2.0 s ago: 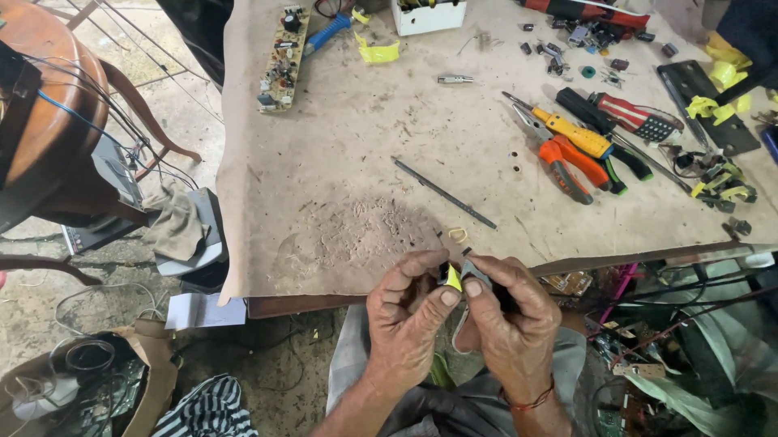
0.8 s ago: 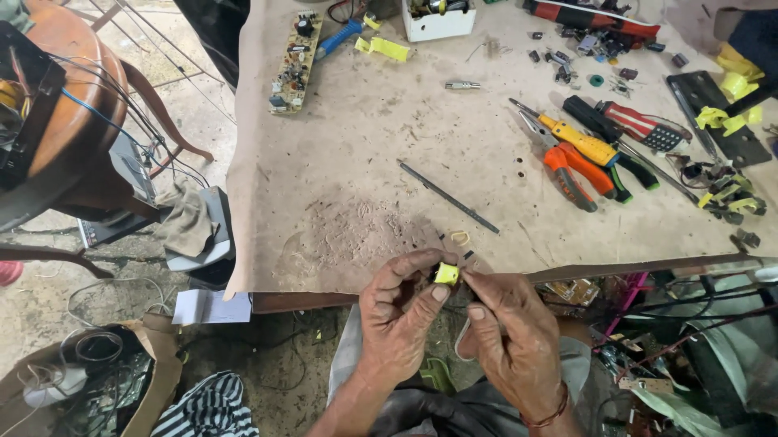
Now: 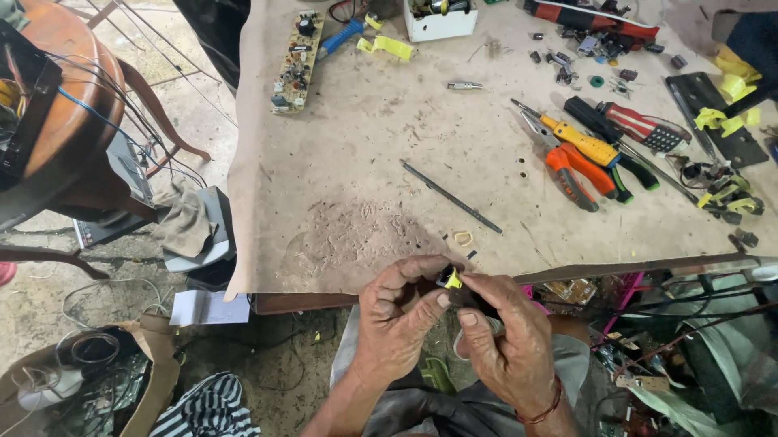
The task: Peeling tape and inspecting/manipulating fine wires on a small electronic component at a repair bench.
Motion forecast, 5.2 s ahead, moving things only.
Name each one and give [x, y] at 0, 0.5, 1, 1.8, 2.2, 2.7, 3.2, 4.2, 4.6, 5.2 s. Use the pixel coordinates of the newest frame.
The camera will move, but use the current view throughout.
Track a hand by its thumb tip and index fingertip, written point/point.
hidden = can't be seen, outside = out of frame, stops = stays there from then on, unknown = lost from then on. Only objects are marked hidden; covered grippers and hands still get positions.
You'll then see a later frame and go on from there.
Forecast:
small transformer wrapped in yellow tape: [450, 278] [452, 280] [454, 288] [461, 293] [462, 298] [451, 296] [447, 291] [463, 297] [462, 288] [461, 303]
flat grey metal blade: [466, 297] [466, 300] [465, 302] [477, 296] [476, 290] [475, 301] [480, 322] [516, 324] [531, 316] [553, 304]
left hand: [447, 295]/[445, 266] [451, 296]/[453, 265] [449, 302]/[452, 277] [455, 302]/[459, 278] [450, 303]/[464, 285] [442, 300]/[459, 284] [441, 305]/[446, 282] [461, 302]/[461, 271] [471, 313]/[456, 282] [455, 307]/[462, 291]
right hand: [467, 316]/[467, 275] [468, 316]/[464, 280] [466, 318]/[459, 279] [492, 313]/[482, 280] [505, 307]/[490, 273] [467, 304]/[468, 277] [460, 311]/[462, 284] [483, 305]/[482, 297] [479, 302]/[478, 298] [500, 300]/[505, 295]

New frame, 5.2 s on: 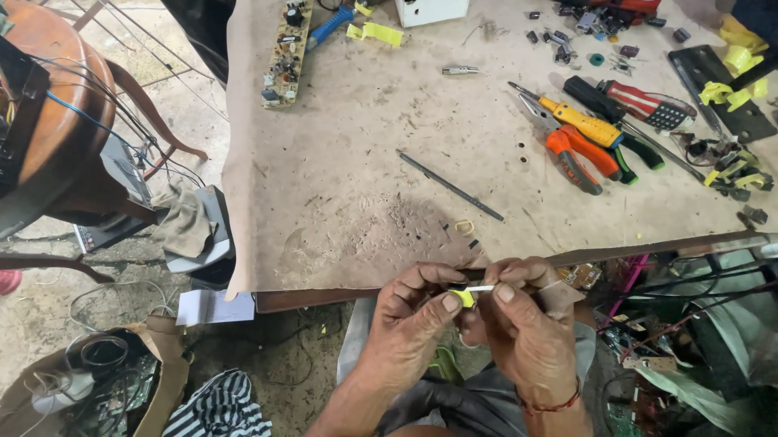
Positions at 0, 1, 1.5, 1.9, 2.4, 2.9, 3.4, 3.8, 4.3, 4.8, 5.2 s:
small transformer wrapped in yellow tape: [462, 295] [454, 271] [443, 275] [455, 278] [451, 279] [456, 279] [456, 283] [463, 290] [471, 293] [462, 286] [456, 290]
flat grey metal blade: [556, 293] [478, 288] [469, 297] [477, 297] [467, 297] [471, 296] [465, 294] [470, 293] [484, 294] [474, 301] [469, 303]
left hand: [456, 299]/[463, 283] [443, 282]/[445, 258] [442, 286]/[437, 265] [450, 287]/[451, 262] [445, 285]/[446, 269] [449, 289]/[452, 272] [456, 290]/[461, 278] [461, 296]/[457, 284] [464, 303]/[455, 289] [457, 298]/[446, 288] [457, 300]/[446, 291]
right hand: [503, 290]/[507, 285] [484, 298]/[479, 275] [482, 319]/[482, 277] [487, 313]/[478, 288] [478, 317]/[472, 274] [475, 310]/[473, 274] [476, 310]/[471, 281] [484, 307]/[478, 283] [499, 302]/[479, 287] [480, 316]/[471, 275] [478, 318]/[465, 282]

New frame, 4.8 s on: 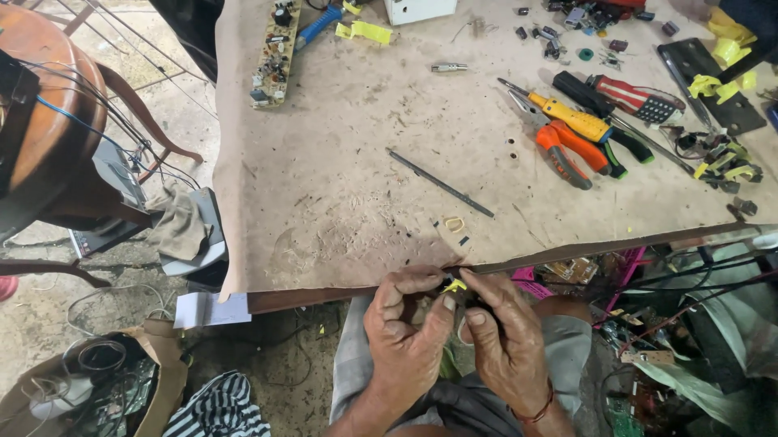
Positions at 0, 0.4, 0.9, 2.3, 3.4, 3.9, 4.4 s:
small transformer wrapped in yellow tape: [453, 284] [447, 288] [451, 292] [463, 293] [462, 294] [463, 296] [472, 302]
flat grey metal blade: [467, 299] [461, 301] [464, 302] [474, 303] [472, 308] [472, 309] [484, 297]
left hand: [448, 296]/[437, 286] [448, 298]/[437, 290] [453, 302]/[438, 298] [467, 306]/[448, 299] [459, 303]/[449, 296] [463, 311]/[451, 305] [466, 307]/[452, 297]
right hand: [472, 314]/[463, 273] [470, 316]/[458, 280] [479, 319]/[463, 288] [489, 319]/[474, 289] [487, 322]/[468, 289] [486, 326]/[476, 293] [520, 323]/[494, 287]

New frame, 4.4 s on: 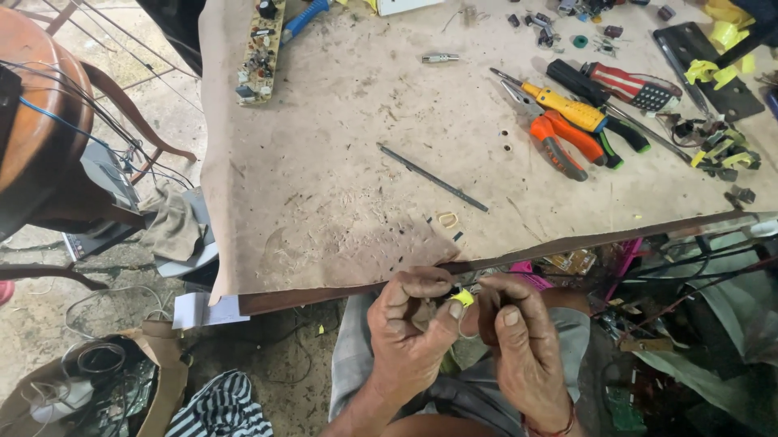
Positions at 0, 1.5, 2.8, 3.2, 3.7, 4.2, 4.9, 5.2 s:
small transformer wrapped in yellow tape: [462, 297] [408, 242] stops
flat grey metal blade: [475, 291] [434, 245] [422, 252] stops
left hand: [455, 303]/[442, 293] [416, 248]/[413, 230] [394, 245]/[407, 231] stops
right hand: [511, 317]/[485, 281] [441, 262]/[438, 242] [434, 272]/[430, 246] [433, 267]/[436, 245] [438, 270]/[433, 246] [429, 264]/[430, 243] [432, 268]/[431, 242] [439, 270]/[432, 245]

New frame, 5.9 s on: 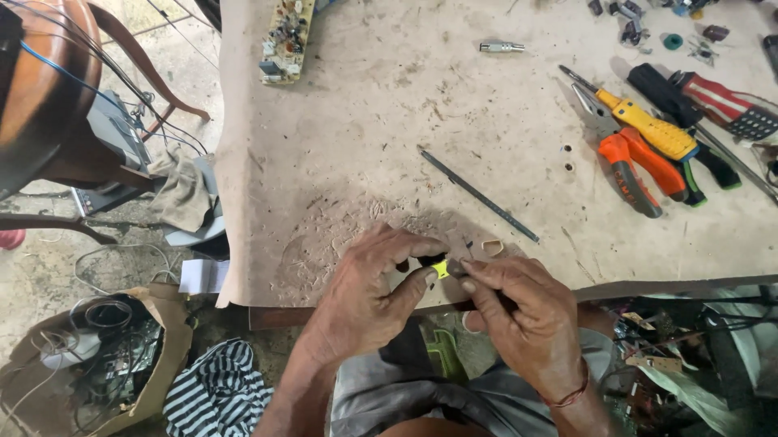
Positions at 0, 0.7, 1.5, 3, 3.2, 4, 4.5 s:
small transformer wrapped in yellow tape: [438, 266] [481, 314] [509, 344] [486, 323] [482, 324] [474, 321] [479, 339]
flat grey metal blade: [458, 269] [495, 297] [522, 338] [487, 317] [489, 329] [500, 322] [502, 333]
left hand: [430, 270]/[445, 250] [474, 329]/[480, 291] [511, 367]/[502, 321] [488, 337]/[487, 307] [482, 338]/[478, 304] [471, 342]/[466, 304] [476, 355]/[477, 325]
right hand: [471, 293]/[469, 266] [503, 322]/[497, 284] [513, 350]/[525, 329] [493, 336]/[499, 317] [497, 343]/[494, 329] [519, 337]/[526, 309] [485, 340]/[514, 303]

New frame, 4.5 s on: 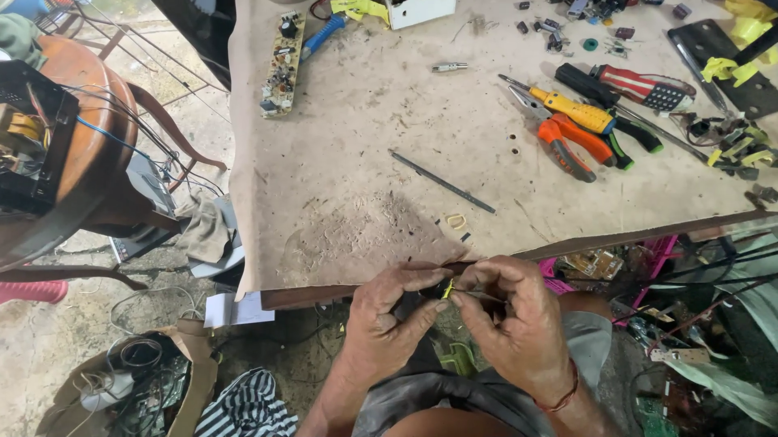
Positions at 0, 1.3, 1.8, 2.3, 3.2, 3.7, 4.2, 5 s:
flat grey metal blade: [474, 294] [469, 347] [464, 286] [473, 288] [483, 289] [499, 283] [499, 282] [488, 289]
left hand: [445, 304]/[442, 277] [435, 301]/[438, 277] [435, 308]/[430, 289] [436, 286]/[431, 271] [449, 287]/[440, 271] [452, 284]/[450, 270] [435, 286]/[442, 265] [448, 310]/[436, 277]
right hand: [461, 302]/[481, 266] [452, 336]/[474, 321] [447, 295]/[438, 291] [452, 286]/[455, 293] [467, 292]/[465, 288] [473, 278]/[472, 282] [475, 279]/[479, 282] [481, 275]/[490, 276]

